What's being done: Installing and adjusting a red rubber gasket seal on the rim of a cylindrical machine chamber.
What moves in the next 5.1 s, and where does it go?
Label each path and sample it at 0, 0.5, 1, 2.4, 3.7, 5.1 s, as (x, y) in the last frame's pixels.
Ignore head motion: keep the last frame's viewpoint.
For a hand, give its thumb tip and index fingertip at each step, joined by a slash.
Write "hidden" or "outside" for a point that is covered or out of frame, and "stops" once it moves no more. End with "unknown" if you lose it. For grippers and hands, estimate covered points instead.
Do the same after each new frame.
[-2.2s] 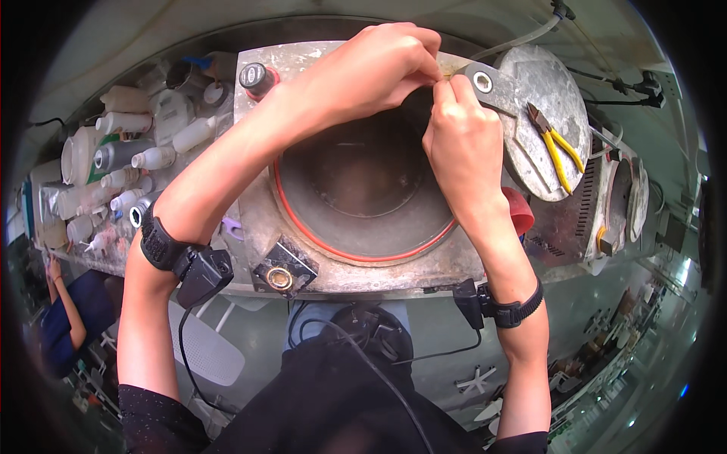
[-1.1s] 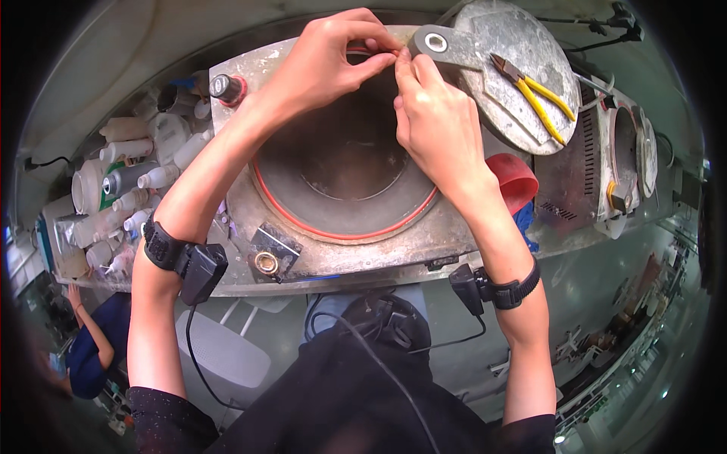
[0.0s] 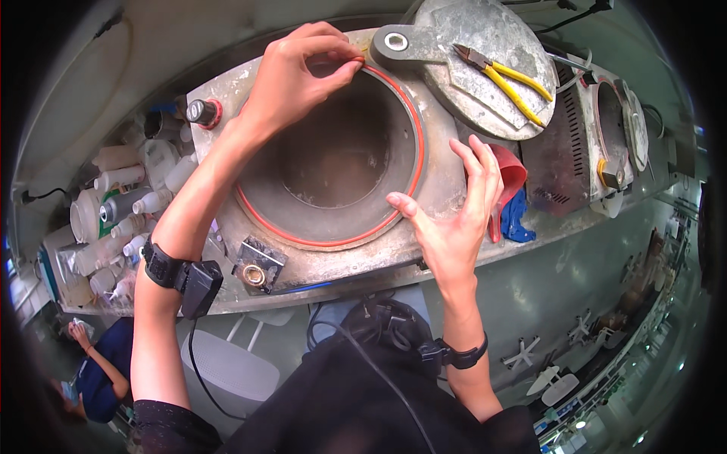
left hand: (354, 64)/(356, 52) (355, 64)/(360, 52) (332, 70)/(361, 54) (343, 69)/(353, 53) (301, 55)/(310, 36) (290, 70)/(306, 56)
right hand: (391, 196)/(452, 143) (370, 107)/(372, 61) (374, 104)/(370, 64) (355, 69)/(358, 61) (357, 82)/(349, 58) (330, 82)/(320, 58)

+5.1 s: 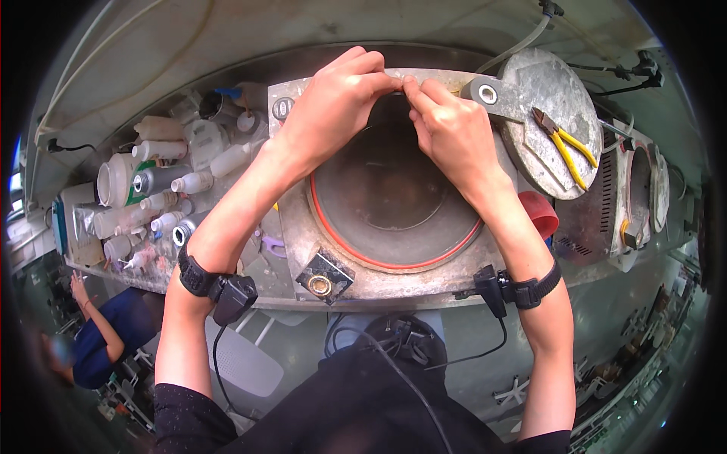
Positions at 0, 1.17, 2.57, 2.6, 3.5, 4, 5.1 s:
left hand: (380, 90)/(399, 81) (348, 110)/(359, 83) (351, 111)/(362, 90) (351, 110)/(361, 91) (355, 105)/(364, 92) (354, 102)/(362, 88) (348, 107)/(365, 92)
right hand: (412, 111)/(408, 85) (378, 145)/(381, 90) (394, 133)/(374, 73) (394, 131)/(373, 75) (388, 98)/(376, 84) (389, 103)/(379, 87) (383, 91)/(381, 87)

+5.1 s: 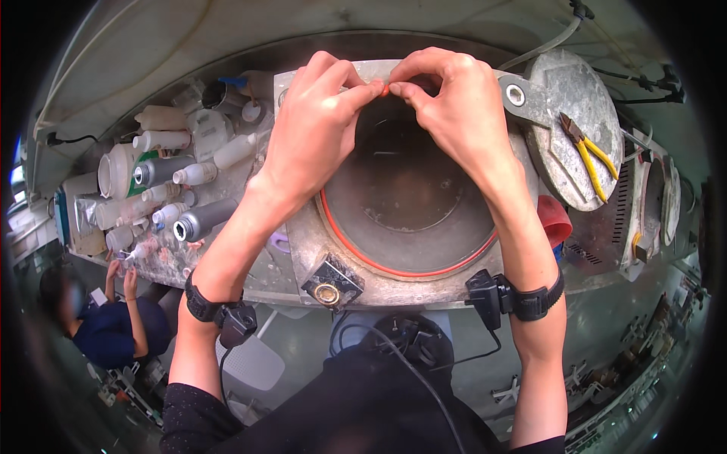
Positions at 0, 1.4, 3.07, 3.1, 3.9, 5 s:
right hand: (399, 84)/(398, 79) (400, 93)/(394, 85) (390, 86)/(387, 82) (391, 88)/(388, 84) (393, 83)/(384, 71) (386, 87)/(378, 78)

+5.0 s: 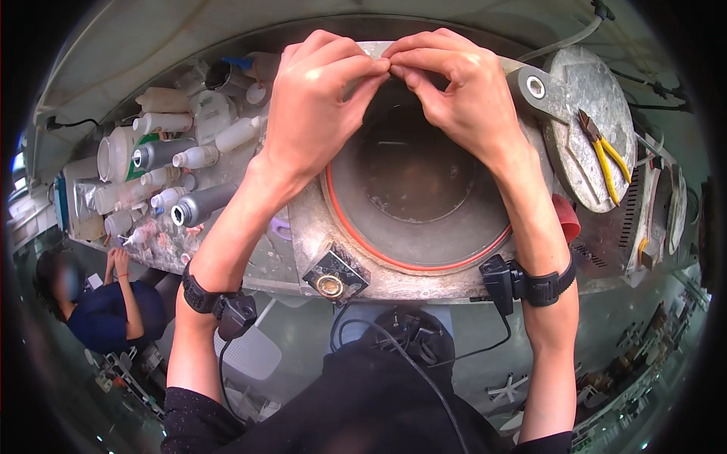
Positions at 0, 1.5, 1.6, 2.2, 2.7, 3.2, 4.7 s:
left hand: (377, 77)/(383, 64) (378, 75)/(375, 65) (379, 73)/(375, 64) (380, 73)/(373, 60) (374, 74)/(368, 58) (373, 75)/(375, 62) (371, 78)/(369, 73)
right hand: (402, 69)/(394, 60) (401, 66)/(395, 57) (401, 66)/(398, 59) (399, 65)/(397, 57) (396, 66)/(396, 58) (395, 73)/(394, 63) (392, 89)/(396, 84)

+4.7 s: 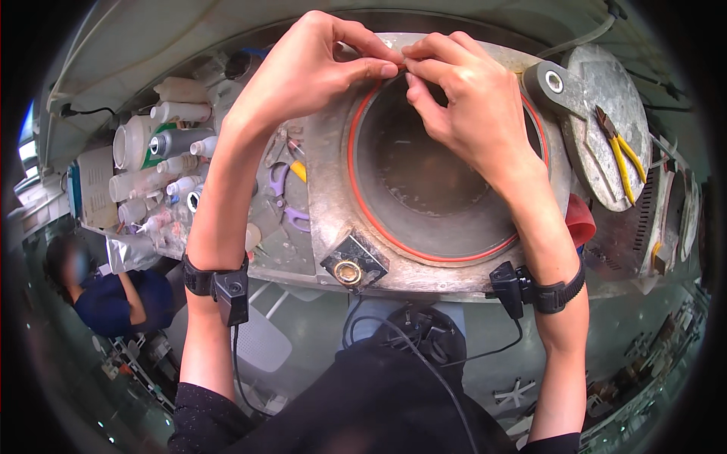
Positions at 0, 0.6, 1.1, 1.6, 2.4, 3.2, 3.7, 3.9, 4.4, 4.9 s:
left hand: (392, 68)/(390, 64) (392, 69)/(380, 68) (385, 75)/(378, 69) (378, 84)/(383, 67) (374, 93)/(381, 67) (371, 92)/(382, 77) (366, 89)/(372, 67) (367, 90)/(368, 73) (370, 89)/(379, 71) (369, 88)/(381, 72)
right hand: (412, 80)/(417, 75) (406, 66)/(408, 59) (406, 67)/(410, 60) (408, 69)/(402, 64) (413, 76)/(394, 66) (404, 93)/(395, 76) stops

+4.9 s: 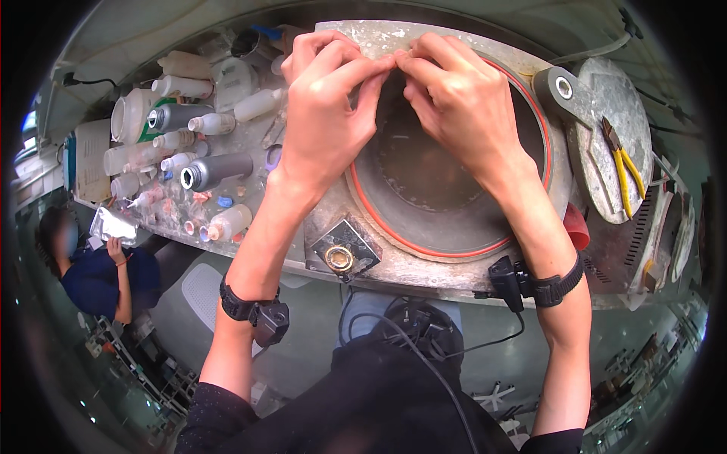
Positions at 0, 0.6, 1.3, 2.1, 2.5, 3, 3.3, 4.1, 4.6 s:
left hand: (377, 74)/(390, 60) (380, 72)/(390, 60) (378, 82)/(382, 62) (370, 78)/(380, 64) (362, 83)/(368, 64) (357, 86)/(374, 68) (358, 85)/(374, 68) (361, 80)/(378, 67) (364, 83)/(380, 69)
right hand: (413, 83)/(409, 68) (406, 74)/(401, 63) (401, 75)/(396, 61) (413, 95)/(392, 65) (410, 98)/(399, 71) (392, 98)/(396, 79) (387, 84)/(389, 77) (384, 78)/(389, 68) (398, 95)/(393, 79)

